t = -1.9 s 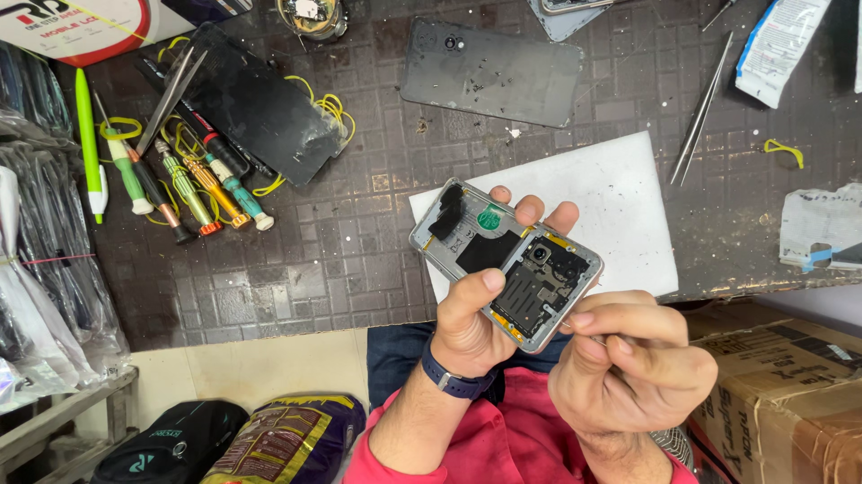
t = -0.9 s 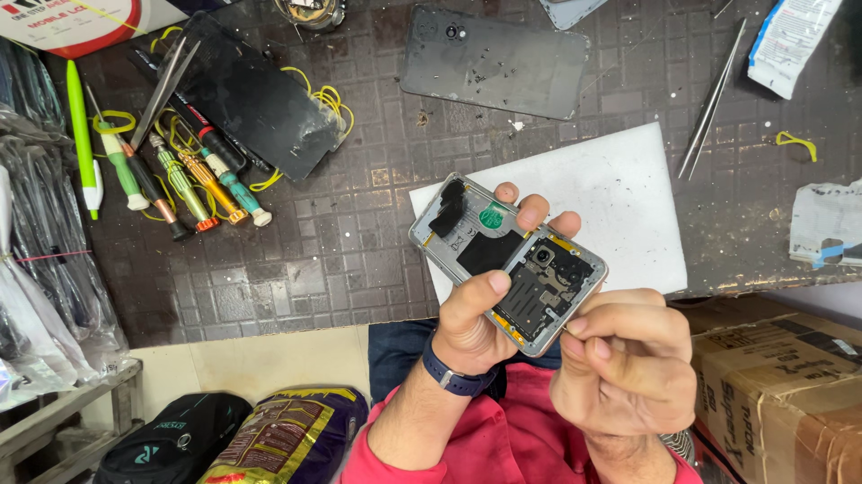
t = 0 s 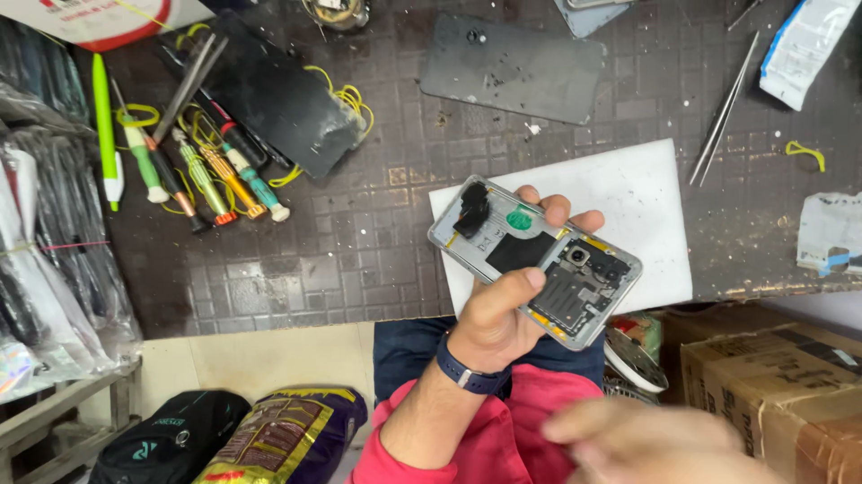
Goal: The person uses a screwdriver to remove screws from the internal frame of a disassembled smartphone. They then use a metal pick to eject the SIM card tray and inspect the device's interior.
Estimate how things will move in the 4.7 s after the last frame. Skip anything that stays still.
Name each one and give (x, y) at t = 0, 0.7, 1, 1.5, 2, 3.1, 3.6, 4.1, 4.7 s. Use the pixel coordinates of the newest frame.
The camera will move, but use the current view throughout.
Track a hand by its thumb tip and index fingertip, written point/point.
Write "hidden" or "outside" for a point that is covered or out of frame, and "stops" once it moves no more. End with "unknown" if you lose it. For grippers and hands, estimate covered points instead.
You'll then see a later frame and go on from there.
smartphone with exposed internals: (535, 261) (517, 243) (511, 242) (487, 232) (487, 231) (477, 233) (469, 228) stops
SIM card tray: hidden hidden hidden hidden hidden (567, 244) (575, 247) (597, 210) (556, 73)
left hand: (539, 276)/(536, 196) (538, 262)/(527, 183) (546, 269)/(516, 173) (535, 251)/(481, 161) (535, 253)/(483, 169) (529, 240)/(469, 169) (524, 235)/(460, 167) (515, 238)/(448, 170) (518, 236)/(453, 170)
right hand: (569, 434)/(590, 428) (334, 370)/(320, 337) (581, 345)/(605, 339) (579, 279)/(571, 271) (575, 282)/(571, 281) (579, 252)/(568, 247) (598, 241)/(591, 240) (626, 180)/(621, 184) (572, 106)/(581, 95)

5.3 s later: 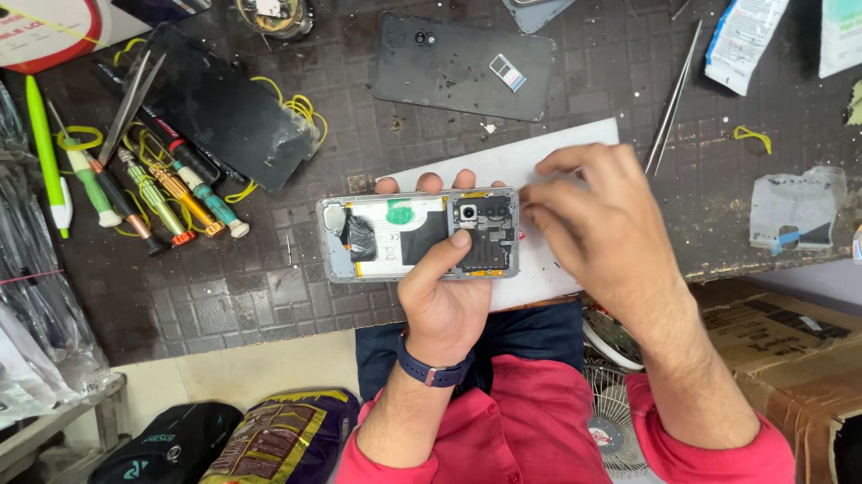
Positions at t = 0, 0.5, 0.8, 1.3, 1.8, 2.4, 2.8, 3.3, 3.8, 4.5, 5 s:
smartphone with exposed internals: (419, 235) (423, 237) (424, 238) (425, 234) (449, 242) (492, 247) (518, 242) (542, 237) (521, 227) stops
white foam pad: (512, 208) (512, 208) (512, 208) (512, 208) (512, 208) (512, 208) (501, 220) (493, 223) (506, 223) stops
left hand: (463, 243)/(395, 178) (469, 245)/(399, 180) (472, 246)/(402, 182) (473, 242)/(403, 176) (494, 257)/(443, 175) (503, 215)/(531, 195) (547, 238)/(465, 173) (512, 290)/(453, 239) (500, 220)/(416, 171) (501, 184)/(469, 167) (501, 183)/(467, 168)
right hand: (540, 215)/(536, 194) (533, 230)/(537, 211) (532, 83)/(539, 74) (566, 80)/(558, 66) (557, 249)/(564, 224) (527, 325)/(573, 309) (572, 293)/(595, 296) (601, 280)/(630, 281) (582, 276)/(603, 261) (608, 277)/(608, 269) (605, 276)/(612, 264)

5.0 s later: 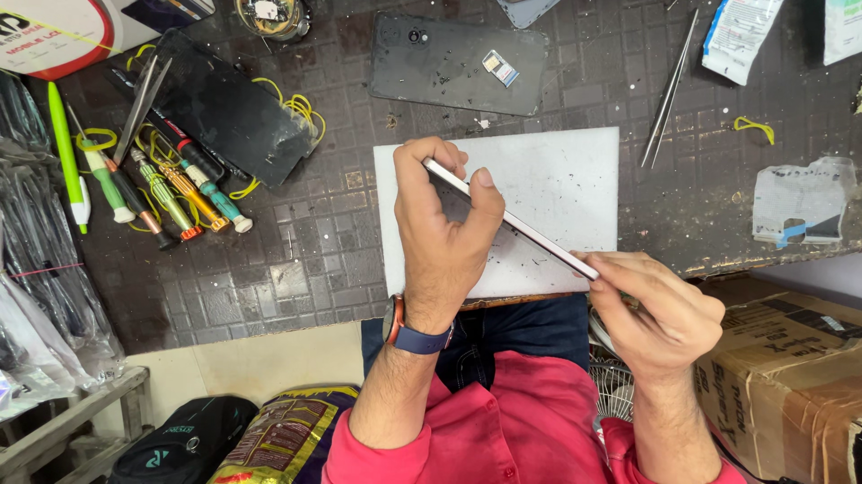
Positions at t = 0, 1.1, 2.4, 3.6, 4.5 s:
smartphone with exposed internals: (510, 219) (509, 221) (507, 222) (468, 199) (434, 174)
left hand: (488, 174)/(453, 160) (483, 180)/(450, 162) (488, 174)/(451, 159) (410, 178)/(454, 178) (416, 192)/(453, 176)
right hand: (597, 266)/(603, 254) (585, 268)/(590, 245) (562, 258)/(567, 244) (491, 211)/(497, 196) (447, 179)/(464, 172)

